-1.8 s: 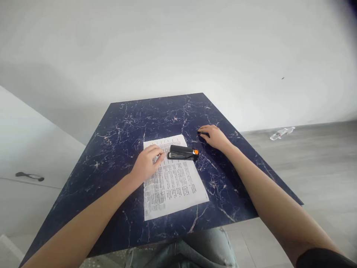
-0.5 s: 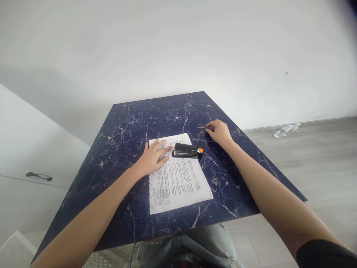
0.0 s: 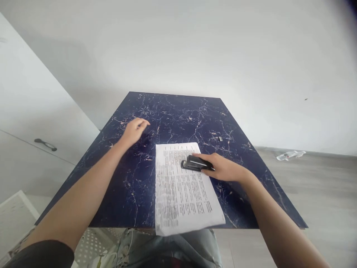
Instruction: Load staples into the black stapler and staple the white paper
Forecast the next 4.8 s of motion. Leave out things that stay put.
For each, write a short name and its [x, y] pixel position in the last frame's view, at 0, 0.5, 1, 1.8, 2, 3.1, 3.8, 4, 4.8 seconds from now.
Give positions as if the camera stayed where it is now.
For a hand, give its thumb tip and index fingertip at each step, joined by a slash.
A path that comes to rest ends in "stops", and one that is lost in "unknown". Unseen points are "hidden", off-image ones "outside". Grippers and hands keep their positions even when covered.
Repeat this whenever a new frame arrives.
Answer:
black stapler with orange button: [197, 164] [149, 160] [158, 161] [157, 160] [180, 153] [179, 154] [183, 145] [185, 143] [183, 152]
white printed paper: [185, 186] [131, 186] [136, 183] [139, 184] [164, 171] [172, 174] stops
small silver staple strip: [220, 138] [220, 138] [195, 132] [137, 128] stops
left hand: [147, 124]/[148, 126] [101, 118]/[92, 124] [112, 118]/[101, 125] [114, 117]/[103, 124] [119, 116]/[109, 125] [171, 163]/[175, 140] [161, 131]/[171, 137] [167, 140]/[172, 138] [165, 140]/[166, 140]
right hand: [203, 171]/[190, 160] [150, 163]/[147, 150] [198, 133]/[195, 132] [155, 169]/[152, 163] [178, 159]/[176, 154] [189, 149]/[185, 145] [191, 155]/[181, 148] [192, 153]/[183, 146] [183, 154]/[183, 140]

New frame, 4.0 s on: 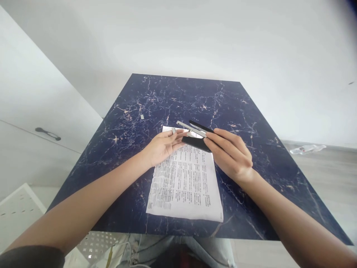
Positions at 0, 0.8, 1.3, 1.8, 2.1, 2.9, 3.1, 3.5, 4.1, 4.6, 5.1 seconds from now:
black stapler with orange button: [199, 136] [197, 147] stops
small silver staple strip: [142, 117] [142, 117] [141, 117] [141, 118] [143, 120] [162, 127] [159, 129] [161, 125] [176, 132] [178, 147] [179, 147]
small silver staple strip: [174, 132] [180, 135] [221, 127] [234, 123] stops
left hand: [180, 133]/[185, 131] [180, 136]/[180, 135] [161, 121]/[164, 122] [142, 121]/[144, 117] [147, 122]/[143, 121] [161, 127]/[164, 124] [157, 127]/[162, 126] [158, 121]/[165, 128] [176, 136]/[174, 132] [180, 148]/[182, 147] [179, 149]/[182, 148]
right hand: [210, 151]/[202, 143] [202, 153]/[202, 135] [223, 129]/[223, 128] [247, 117]/[245, 118] [243, 119]/[241, 123] [237, 125]/[238, 127] stops

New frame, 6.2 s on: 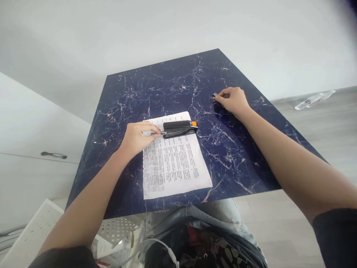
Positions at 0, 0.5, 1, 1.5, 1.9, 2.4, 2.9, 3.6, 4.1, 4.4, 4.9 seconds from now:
black stapler with orange button: [180, 128] [180, 128] [180, 128] [180, 128] [180, 128] [179, 129] [178, 130] [190, 117] [208, 113] [210, 110] [208, 113]
white printed paper: [174, 155] [174, 155] [174, 155] [174, 155] [174, 155] [174, 155] [174, 155] [174, 155] [172, 155] [173, 156] [178, 164]
left hand: [160, 134]/[161, 135] [147, 119]/[146, 113] [153, 125]/[152, 116] [161, 136]/[164, 127] [163, 137]/[166, 129] [157, 137]/[159, 132] [171, 133]/[165, 133] [157, 129]/[146, 124] [154, 130]/[146, 117] [149, 123]/[146, 114] [159, 131]/[162, 127]
right hand: [215, 98]/[217, 100] [214, 97]/[218, 100] [215, 98]/[218, 101] [216, 99]/[218, 101] [216, 98]/[218, 101] [184, 128]/[181, 122] [178, 134]/[177, 129] [189, 122]/[194, 118] [207, 119]/[209, 117] [211, 118]/[210, 115] [211, 118]/[208, 114]

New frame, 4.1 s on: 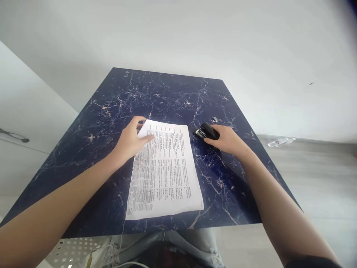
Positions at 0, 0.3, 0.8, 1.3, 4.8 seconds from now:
black stapler with orange button: [207, 134] [210, 131] [208, 133] [209, 136] [211, 174]
white printed paper: [165, 168] [166, 170] [170, 179] [164, 163] [149, 150]
left hand: [152, 137]/[147, 122] [149, 129]/[148, 119] [158, 140]/[162, 136] [146, 144]/[147, 129] [135, 147]/[131, 136]
right hand: [206, 139]/[208, 137] [210, 139]/[209, 136] [209, 139]/[208, 135] [206, 143]/[209, 138] [217, 161]/[224, 175]

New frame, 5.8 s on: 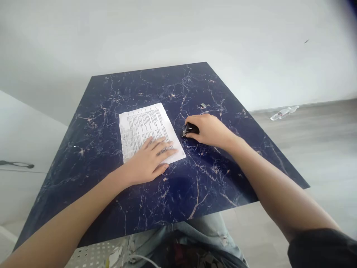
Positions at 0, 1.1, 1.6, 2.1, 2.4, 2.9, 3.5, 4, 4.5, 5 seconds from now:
black stapler with orange button: [191, 130] [190, 127] [190, 127] [185, 123] [182, 152] [133, 155] [139, 150] [139, 150] [126, 149] [180, 137]
white printed paper: [148, 136] [148, 135] [146, 135] [170, 156] [177, 181] [132, 183] [131, 180] [131, 180] [125, 176] [178, 162]
small silver staple strip: [203, 106] [203, 106] [203, 106] [203, 106] [203, 106] [203, 106] [187, 106] [125, 118] stops
left hand: [168, 163]/[179, 151] [168, 162]/[182, 153] [166, 157]/[171, 143] [182, 187]/[191, 164] [125, 129]/[132, 132] [59, 116]/[55, 126] [67, 117]/[64, 126] [67, 118]/[65, 126] [68, 118]/[66, 126] [70, 118]/[68, 125]
right hand: [189, 134]/[190, 130] [193, 110]/[190, 106] [196, 113]/[192, 108] [186, 129]/[193, 127] [186, 162]/[184, 157] [133, 166]/[133, 159] [187, 107]/[183, 107] [120, 117]/[123, 120] [121, 159]/[114, 152] [175, 147]/[171, 138]

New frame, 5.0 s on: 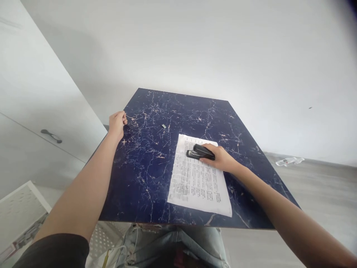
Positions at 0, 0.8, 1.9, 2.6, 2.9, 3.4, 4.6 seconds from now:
black stapler with orange button: [201, 153] [181, 158] [189, 156] [194, 143] [193, 145] [193, 155] [193, 155]
white printed paper: [199, 173] [181, 181] [188, 178] stops
small silver staple strip: hidden hidden hidden hidden [178, 141] [185, 140] [224, 133]
left hand: [126, 114]/[123, 118] [129, 114]/[126, 119] [165, 126]/[183, 137] [173, 125]/[181, 137] [180, 140]/[181, 142] [183, 144]/[182, 141] [161, 131]/[165, 130]
right hand: [201, 159]/[198, 151] [184, 164]/[179, 155] [206, 157]/[200, 154] [203, 149]/[194, 144] [200, 149]/[190, 147] [194, 162]/[195, 149] [227, 136]/[222, 135]

